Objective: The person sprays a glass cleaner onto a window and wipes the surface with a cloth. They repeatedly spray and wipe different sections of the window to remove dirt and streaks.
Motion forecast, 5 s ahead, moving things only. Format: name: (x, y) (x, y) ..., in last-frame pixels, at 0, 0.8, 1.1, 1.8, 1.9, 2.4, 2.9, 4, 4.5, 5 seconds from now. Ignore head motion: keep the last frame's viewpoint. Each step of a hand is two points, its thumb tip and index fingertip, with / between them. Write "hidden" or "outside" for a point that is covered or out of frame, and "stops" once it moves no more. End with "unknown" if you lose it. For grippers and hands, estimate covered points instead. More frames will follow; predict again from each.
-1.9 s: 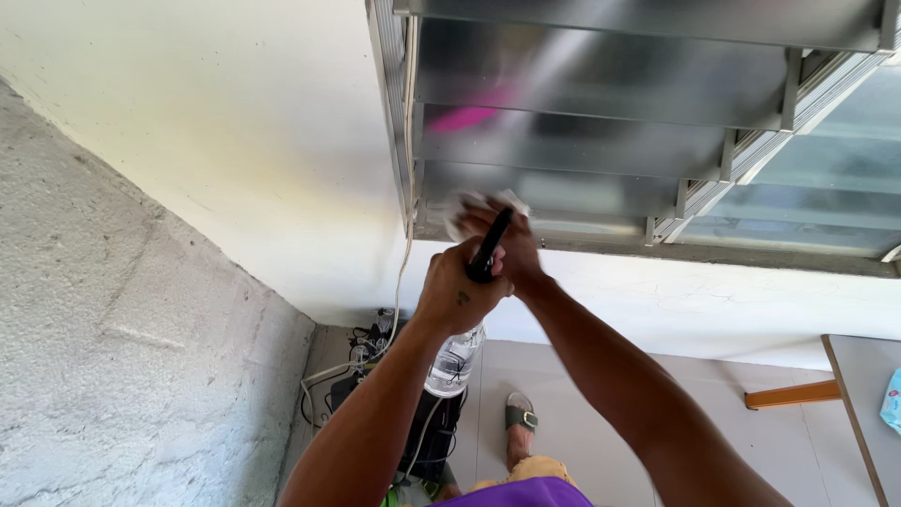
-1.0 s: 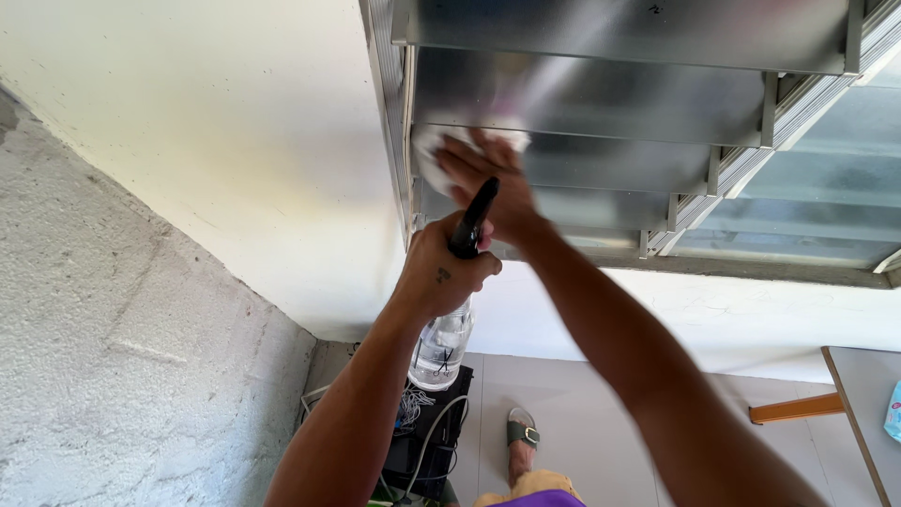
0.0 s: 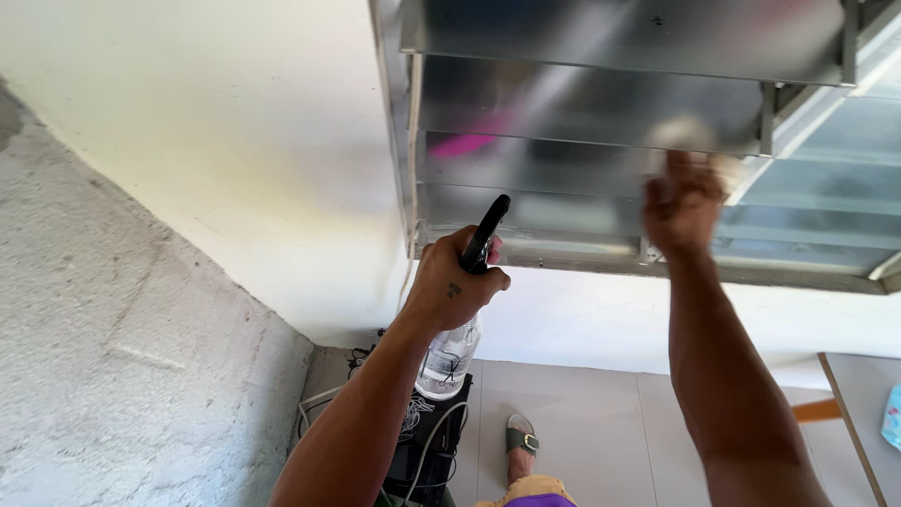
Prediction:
clear spray bottle with black trigger: (453, 338) (447, 337) (442, 340) (469, 301) (469, 300) (484, 309) (473, 322) (504, 312) (495, 280) (491, 289)
white cleaning cloth: (690, 151) (697, 154) (499, 125) (736, 146) (744, 115) (475, 85) (642, 64) (612, 114) (776, 2) (640, 3)
left hand: (505, 280)/(495, 261) (498, 278)/(486, 263) (491, 280)/(483, 261) (530, 236)/(518, 221) (533, 225)/(517, 220) (547, 240)/(536, 216) (542, 253)/(526, 228) (573, 243)/(558, 215) (566, 203)/(548, 174) (561, 213)/(544, 174)
right hand: (654, 172)/(661, 149) (658, 169)/(676, 144) (481, 157)/(482, 124) (747, 194)/(742, 154) (748, 153)/(750, 117) (459, 134)/(447, 93) (592, 87)/(599, 94) (613, 148)/(598, 111) (703, 17)/outside (608, 74)/(607, 22)

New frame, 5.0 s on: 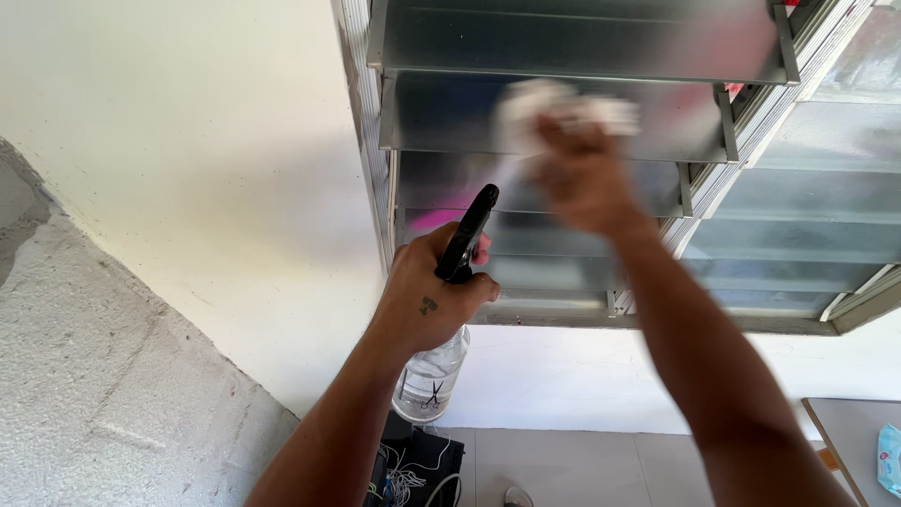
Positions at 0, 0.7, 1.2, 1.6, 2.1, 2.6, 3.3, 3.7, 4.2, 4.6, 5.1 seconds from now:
clear spray bottle with black trigger: (436, 358) (440, 358) (443, 352) (446, 280) (453, 300) (448, 308) (429, 295) (430, 296) (421, 294) (424, 290) (444, 243)
white cleaning cloth: (559, 115) (603, 96) (449, 138) (769, 59) (456, 18) (651, 18) (647, 3) (610, 28) outside outside outside
left hand: (492, 290)/(480, 256) (498, 290)/(489, 250) (499, 276)/(489, 244) (518, 199)/(500, 198) (523, 213)/(510, 186) (524, 227)/(508, 205) (502, 208)/(486, 181) (504, 208)/(487, 176) (495, 204)/(475, 171) (491, 199)/(468, 165) (523, 127)/(505, 96)
right hand: (542, 168)/(535, 130) (572, 138)/(584, 95) (450, 187)/(435, 160) (779, 109)/(780, 55) (417, 80)/(419, 34) (573, 49)/(596, 26) (590, 33)/outside (643, 65)/(639, 17) outside outside outside

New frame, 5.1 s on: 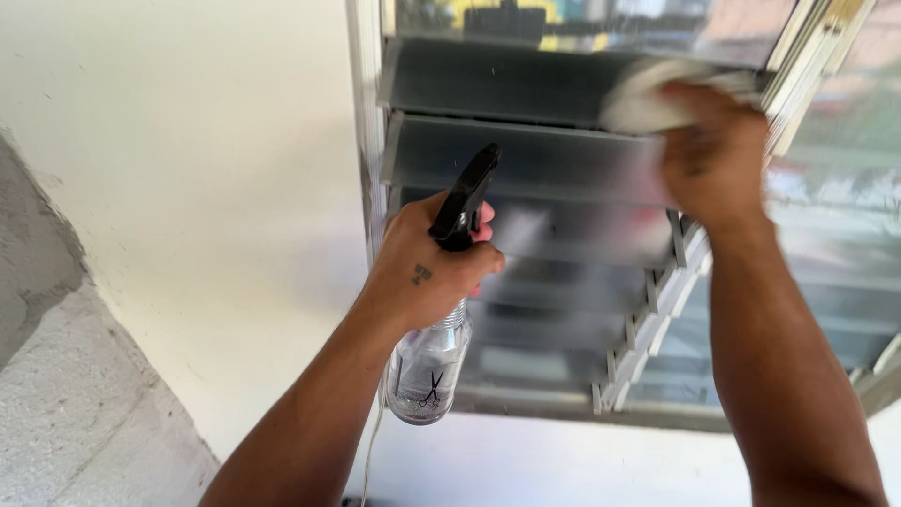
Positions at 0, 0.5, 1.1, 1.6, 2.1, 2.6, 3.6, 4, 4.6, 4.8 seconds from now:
clear spray bottle with black trigger: (434, 338) (473, 283) (440, 279) (417, 246) (429, 253) (449, 283) (412, 373) (409, 396) (415, 401) (417, 405)
white cleaning cloth: (662, 96) outside outside outside outside (572, 58) (675, 181) (497, 149) (577, 176) (508, 214)
left hand: (502, 253)/(489, 229) (564, 191)/(541, 171) (519, 190)/(504, 167) (500, 151)/(479, 140) (498, 164)/(488, 145) (514, 205)/(507, 183) (485, 306)/(473, 284) (472, 330)/(463, 314) (479, 336)/(468, 319) (483, 339)/(470, 320)
right hand: (693, 130)/(684, 87) (442, 92)/(447, 17) (504, 41)/(510, 13) outside outside (573, 100)/(554, 80) (667, 230)/(664, 198) (453, 204)/(472, 177) (536, 210)/(565, 177) (518, 264)/(497, 251)

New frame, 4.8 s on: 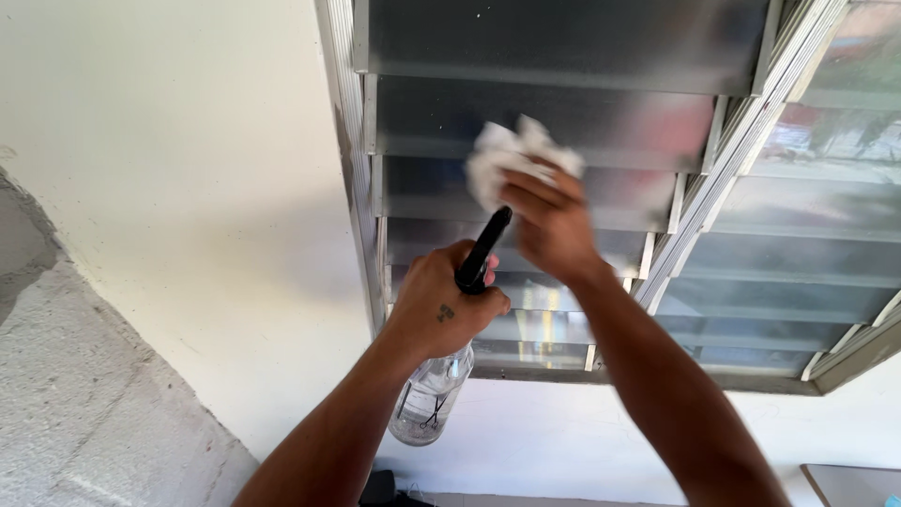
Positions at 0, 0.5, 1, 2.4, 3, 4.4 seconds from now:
clear spray bottle with black trigger: (435, 376) (431, 392) (425, 394) (392, 417) (391, 430) (399, 477)
white cleaning cloth: (518, 159) (539, 170) (657, 206) (694, 153) (575, 219) (527, 294)
left hand: (503, 303)/(486, 282) (489, 321)/(481, 295) (491, 332)/(479, 306) (456, 345)/(448, 323) (452, 364)/(441, 349) (459, 415)/(454, 392)
right hand: (531, 215)/(507, 202) (473, 207)/(512, 164) (606, 223)/(644, 192) (646, 181)/(670, 153) (540, 254)/(555, 224) (508, 323)/(512, 293)

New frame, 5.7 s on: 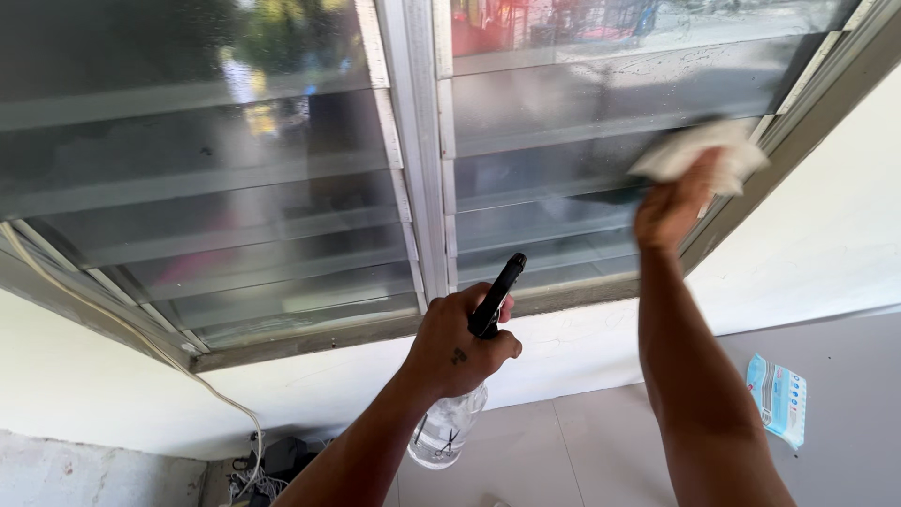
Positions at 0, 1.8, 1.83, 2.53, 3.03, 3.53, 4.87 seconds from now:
clear spray bottle with black trigger: (452, 408) (528, 347) (528, 349) (535, 336) (529, 331) (520, 330) (544, 303)
white cleaning cloth: (700, 155) (824, 100) (845, 97) (694, 20) (893, 28) (878, 5) outside
left hand: (513, 348)/(502, 325) (606, 287)/(591, 251) (608, 287)/(592, 252) (631, 268)/(617, 222) (627, 264)/(611, 215) (618, 263)/(605, 219) (634, 222)/(632, 178)
right hand: (685, 164)/(711, 143) (787, 108)/(825, 79) (788, 104)/(831, 77) (626, 57)/(676, 4) (805, 26)/outside (809, 26)/outside outside

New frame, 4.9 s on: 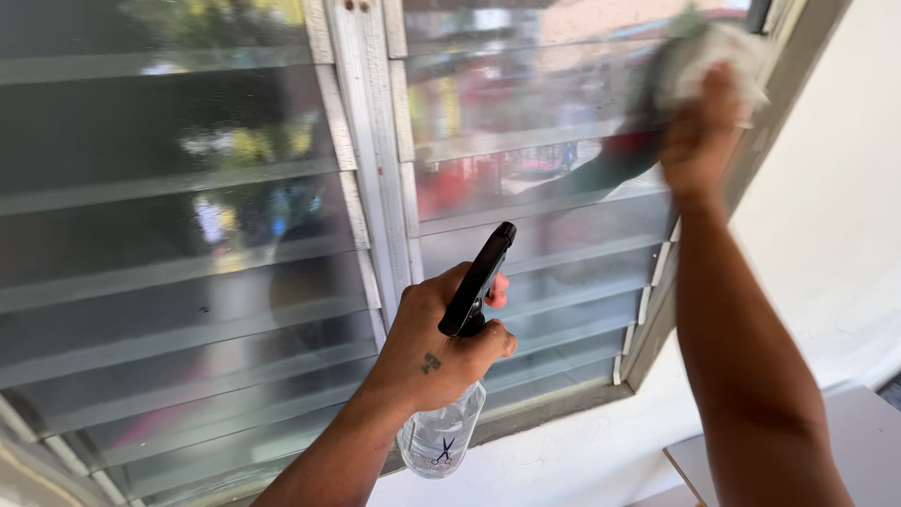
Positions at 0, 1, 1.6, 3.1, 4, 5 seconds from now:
clear spray bottle with black trigger: (443, 411) (464, 385) (471, 384) (431, 416) (458, 469) (264, 434)
white cleaning cloth: (715, 73) (606, 4) (570, 2) (520, 169) (690, 171) (391, 145)
left hand: (503, 335)/(501, 300) (518, 301)/(514, 261) (522, 296)/(522, 258) (494, 338)/(476, 328) (517, 401)/(506, 359) (324, 319)/(307, 284)
right hand: (708, 102)/(718, 73) (560, 50)/outside (525, 71)/(546, 16) (531, 214)/(531, 187) (639, 185)/(665, 164) (391, 182)/(380, 137)

